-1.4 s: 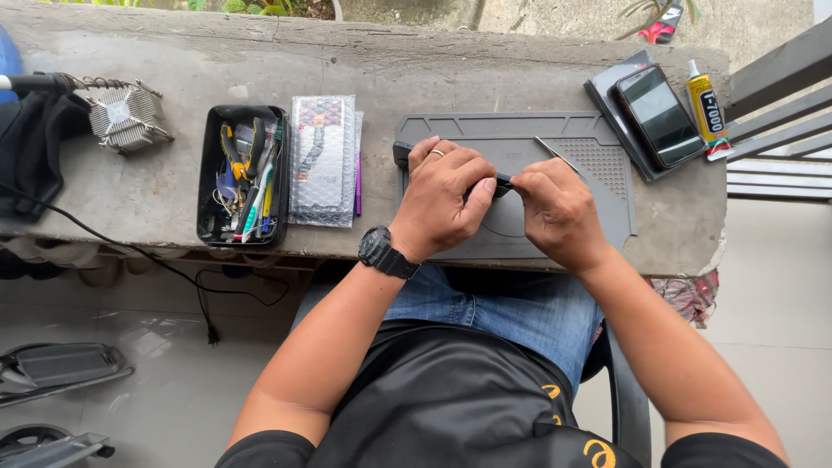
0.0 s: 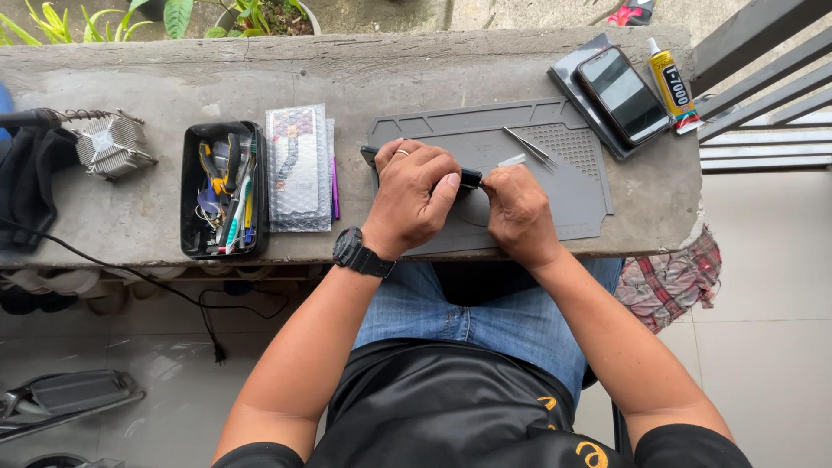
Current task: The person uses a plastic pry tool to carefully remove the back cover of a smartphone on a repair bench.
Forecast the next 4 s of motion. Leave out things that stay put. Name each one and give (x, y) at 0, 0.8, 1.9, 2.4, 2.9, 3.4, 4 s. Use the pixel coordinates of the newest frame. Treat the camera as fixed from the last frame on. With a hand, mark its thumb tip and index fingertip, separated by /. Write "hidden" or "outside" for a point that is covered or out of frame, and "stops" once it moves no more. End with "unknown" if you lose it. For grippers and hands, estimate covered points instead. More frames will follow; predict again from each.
black smartphone with back cover: (421, 168) (418, 164) (418, 155) (422, 150) (422, 157) (423, 157) (421, 164)
left hand: (453, 177)/(458, 183) (458, 176)/(456, 178) (457, 169)/(454, 171) (462, 169)/(459, 162) (446, 184)/(451, 173) (450, 180)/(452, 172) (451, 187)/(445, 179)

